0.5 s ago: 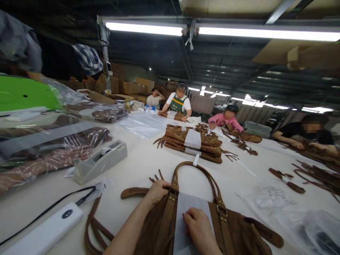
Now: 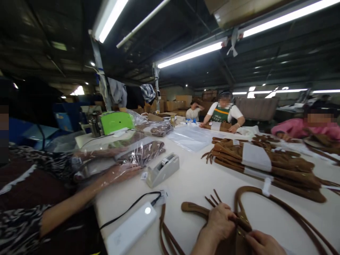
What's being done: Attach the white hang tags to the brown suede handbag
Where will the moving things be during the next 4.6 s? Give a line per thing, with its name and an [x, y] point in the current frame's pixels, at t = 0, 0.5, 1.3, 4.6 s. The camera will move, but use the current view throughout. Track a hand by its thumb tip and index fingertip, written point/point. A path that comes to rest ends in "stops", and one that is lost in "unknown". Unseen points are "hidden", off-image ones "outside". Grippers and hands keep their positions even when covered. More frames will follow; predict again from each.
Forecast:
left hand: [235, 226]/[241, 220] [227, 213]/[230, 215] [243, 220]/[242, 221] [244, 229]/[244, 235]

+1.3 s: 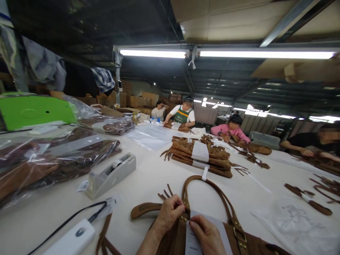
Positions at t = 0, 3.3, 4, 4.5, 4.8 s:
long white barcode hang tag: [193, 243] hidden hidden [185, 221] [183, 224]
left hand: [183, 206]/[183, 208] [184, 214]/[184, 219] stops
right hand: [191, 222]/[189, 225] [188, 210]/[189, 216] unknown

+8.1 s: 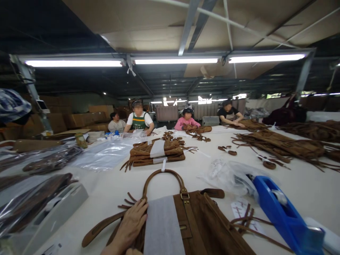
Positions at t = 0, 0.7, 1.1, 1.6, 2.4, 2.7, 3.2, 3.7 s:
brown suede handbag: [167, 227] [184, 220] [199, 213] [244, 200] [264, 198] [266, 197] [243, 200] [245, 206]
left hand: [143, 214]/[149, 203] [145, 213]/[149, 202] [199, 217]/[209, 210] [207, 208]/[213, 211] [204, 204]/[206, 206] [203, 203]/[205, 206] [209, 210]/[216, 211] [219, 216]/[218, 219]
right hand: [130, 239]/[115, 243] [227, 226]/[222, 227] [248, 233]/[241, 233] [230, 240]/[217, 229] [208, 201]/[203, 207] [210, 196]/[202, 201] [206, 203]/[204, 203] [213, 203]/[211, 210]

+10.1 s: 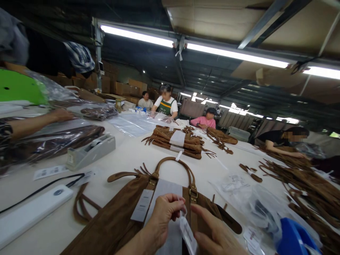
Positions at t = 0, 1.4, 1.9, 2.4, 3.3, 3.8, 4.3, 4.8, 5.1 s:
small white hang tag with cross logo: [188, 235] [170, 217] hidden hidden [158, 209] stops
left hand: [183, 203]/[183, 202] [153, 175]/[151, 176] unknown
right hand: [202, 243]/[193, 215] [157, 183]/[155, 186] unknown

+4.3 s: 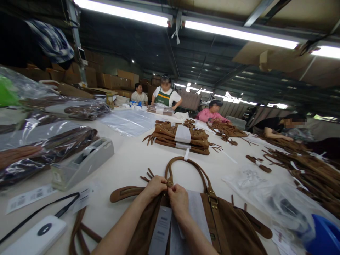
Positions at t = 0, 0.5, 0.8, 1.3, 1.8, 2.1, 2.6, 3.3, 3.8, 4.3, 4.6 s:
small white hang tag with cross logo: [181, 229] [182, 227] [182, 228] [167, 216] [164, 211] [164, 208] [162, 207] [164, 203] [162, 201] [165, 200] [163, 196]
left hand: [165, 190]/[168, 190] [163, 188]/[165, 187] [163, 188]/[165, 187] [159, 180]/[160, 179] [159, 181]/[159, 180] [162, 178]/[162, 178] [161, 179]/[160, 179] [160, 180]/[159, 179] [157, 194]/[156, 194] [160, 206]/[157, 205] [163, 214]/[165, 209]
right hand: [171, 189]/[169, 193] [171, 188]/[170, 193] [171, 188]/[170, 193] [172, 188]/[167, 187] [164, 184]/[161, 185] [168, 182]/[165, 184] [167, 182]/[164, 185] [164, 196]/[168, 189] [166, 201]/[165, 199] [165, 194]/[164, 197] [162, 193]/[163, 197]

